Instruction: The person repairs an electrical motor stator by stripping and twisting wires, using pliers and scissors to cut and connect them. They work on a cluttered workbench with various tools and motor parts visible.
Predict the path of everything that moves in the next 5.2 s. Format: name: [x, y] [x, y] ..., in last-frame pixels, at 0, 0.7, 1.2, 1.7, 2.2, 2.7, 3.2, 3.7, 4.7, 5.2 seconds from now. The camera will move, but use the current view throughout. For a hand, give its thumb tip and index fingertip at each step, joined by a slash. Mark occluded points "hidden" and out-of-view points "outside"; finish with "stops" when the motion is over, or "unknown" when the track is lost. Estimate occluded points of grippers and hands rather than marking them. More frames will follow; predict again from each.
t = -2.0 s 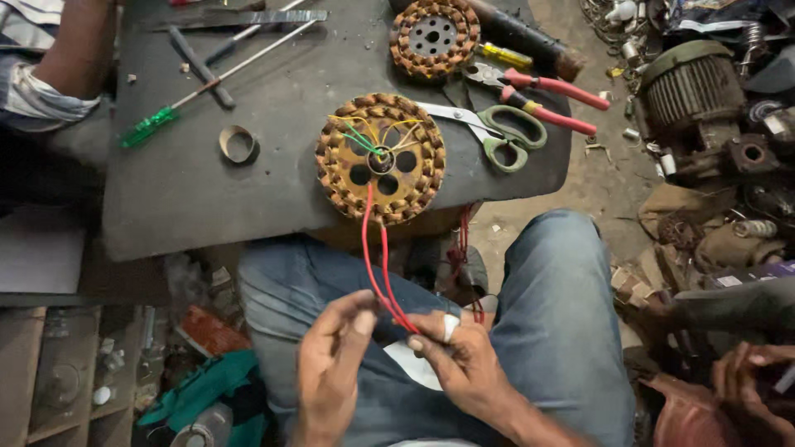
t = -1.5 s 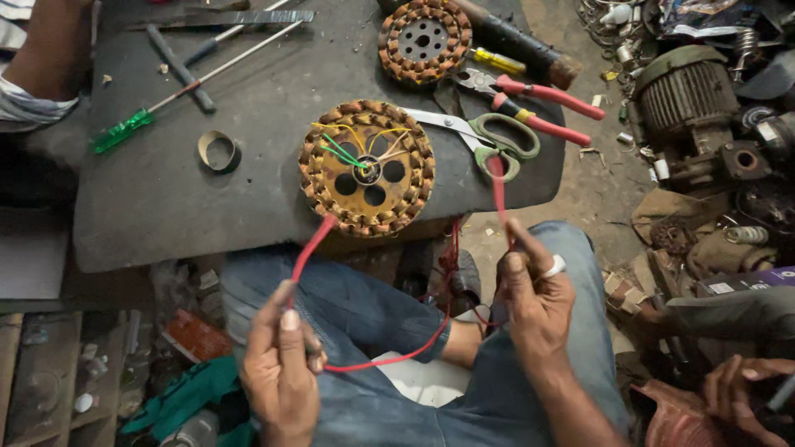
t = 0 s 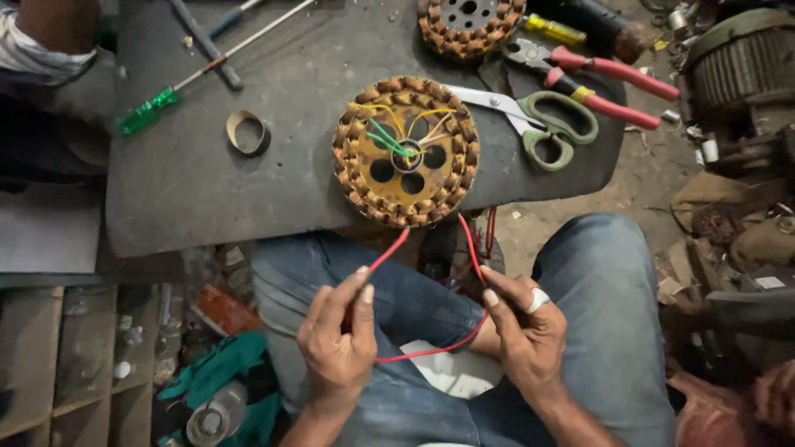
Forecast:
red test lead wire: [354, 317] [359, 316] [359, 321] [361, 320] [363, 316] [367, 311] [377, 314] [366, 312] [359, 310] [360, 315]
red test lead wire: [482, 281] [532, 150] [520, 153] stops
left hand: [365, 294]/[360, 274] [374, 300]/[369, 283] [374, 301]/[369, 282] [378, 301]/[372, 280] [378, 296]/[374, 277] [388, 288]/[384, 268] [398, 298]/[394, 275] [381, 287]/[375, 269] [373, 288]/[367, 271] [375, 291]/[369, 274]
right hand: [490, 298]/[487, 274] [534, 163]/[533, 141] [526, 166]/[519, 140] [518, 167]/[522, 142] stops

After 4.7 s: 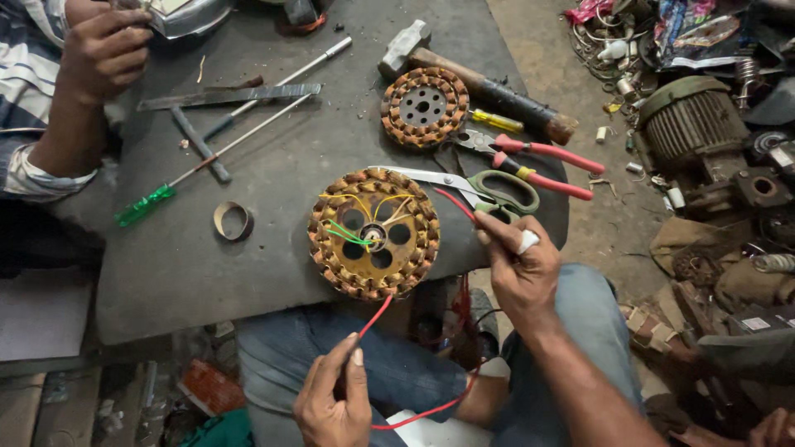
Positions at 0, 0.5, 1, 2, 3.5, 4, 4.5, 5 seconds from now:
red test lead wire: [479, 223] [481, 229] [480, 226] [482, 227] [492, 237] [485, 230] stops
right hand: [483, 237]/[480, 217] [484, 241]/[483, 220] [480, 238]/[482, 216] [487, 236]/[487, 219] [496, 246]/[495, 227] [491, 243]/[492, 225] [492, 237]/[492, 220] [494, 235]/[494, 218]

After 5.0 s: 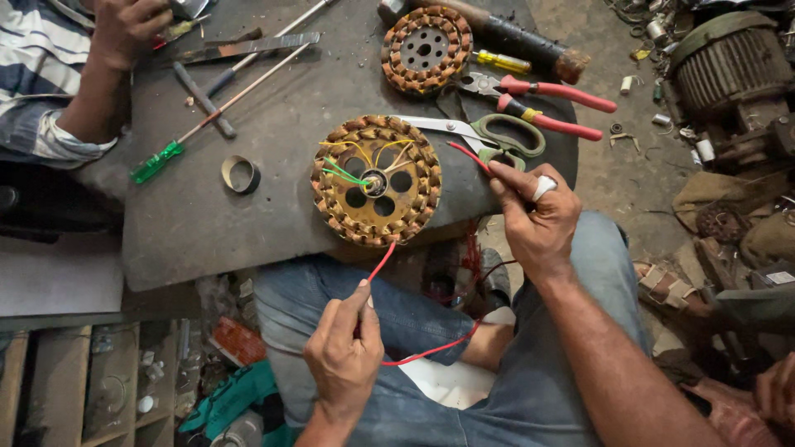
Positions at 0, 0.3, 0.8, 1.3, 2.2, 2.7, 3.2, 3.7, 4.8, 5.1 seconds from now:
red test lead wire: [356, 323] [358, 321] [368, 324] [379, 317] [373, 315] [372, 314] [374, 319] [376, 315] [385, 312] [383, 313]
left hand: [367, 301]/[363, 283] [368, 303]/[365, 282] [381, 305]/[379, 284] [390, 296]/[389, 277] [384, 293]/[380, 275] [382, 292]/[379, 277] [384, 299]/[382, 280] [384, 294]/[382, 275] [395, 295]/[393, 273] [394, 292]/[390, 272]

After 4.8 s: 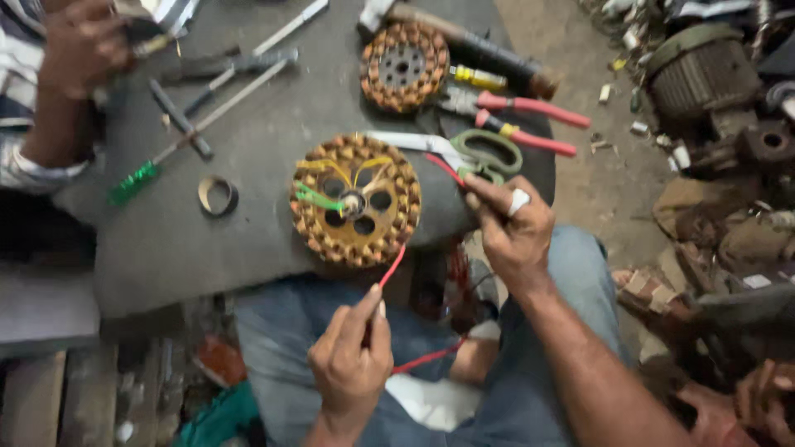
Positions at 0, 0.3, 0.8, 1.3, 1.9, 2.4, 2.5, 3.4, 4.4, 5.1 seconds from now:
red test lead wire: [368, 328] [366, 329] [365, 330] [360, 329] [344, 342] [342, 352] [340, 353] [346, 344] [341, 350] [337, 345]
left hand: [377, 310]/[374, 289] [376, 307]/[372, 287] [375, 309]/[371, 289] [373, 305]/[370, 286] [354, 320]/[349, 302] [352, 326]/[346, 311] [351, 324]/[345, 308] [357, 320]/[351, 304] [356, 329]/[349, 309] [348, 321]/[342, 303]

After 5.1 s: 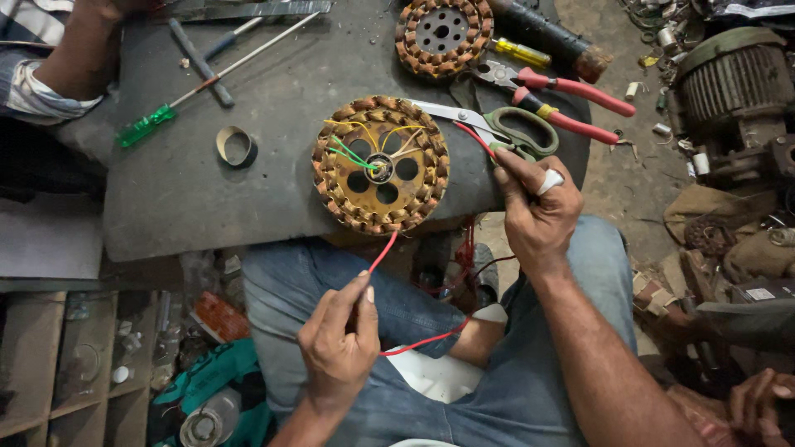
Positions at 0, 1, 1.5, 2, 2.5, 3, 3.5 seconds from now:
red test lead wire: [354, 315] [365, 322] [366, 321] [367, 319] [376, 305] stops
red test lead wire: [496, 160] [497, 166] [502, 163] [498, 168] [499, 191] [495, 207] [493, 205]
left hand: [366, 292]/[362, 273] [378, 304]/[375, 283] [380, 300]/[376, 281] [381, 301]/[378, 282] [390, 283]/[389, 264] stops
right hand: [500, 172]/[500, 154] [501, 178]/[503, 158] [505, 176]/[508, 154] [504, 178]/[506, 158] [506, 202]/[501, 184] [500, 216]/[494, 200] [498, 214]/[493, 197]

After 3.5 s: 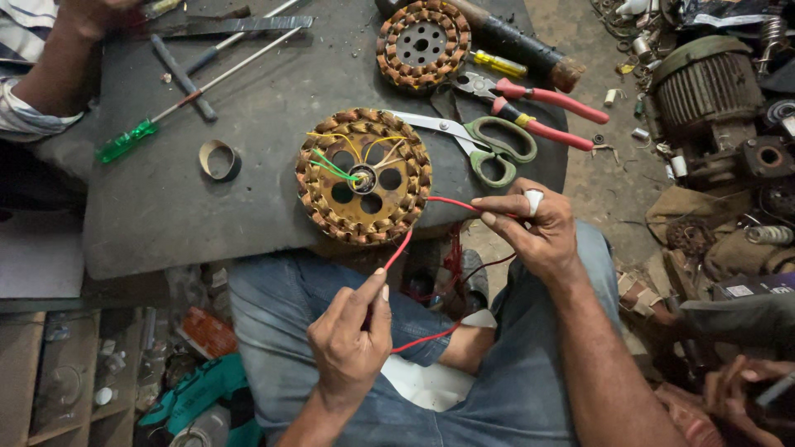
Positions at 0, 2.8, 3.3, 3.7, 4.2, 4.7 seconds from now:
red test lead wire: [368, 312] [358, 325] [340, 335] [324, 343] [305, 353] [305, 353]
red test lead wire: [481, 210] [369, 327] [347, 341] [329, 352] [306, 366] [306, 366]
small dark sandpaper piece: [443, 103] [443, 103] [488, 120] [517, 130] [475, 317] [423, 288]
left hand: [382, 289]/[380, 268] [301, 281]/[290, 264] [304, 195]/[292, 173] outside [415, 304]/[414, 278] [416, 283]/[412, 273]
right hand: [485, 218]/[480, 202] [350, 385]/[336, 384] [476, 122]/[503, 118] [524, 131]/[523, 118] [496, 309]/[497, 294] [436, 301]/[439, 291]

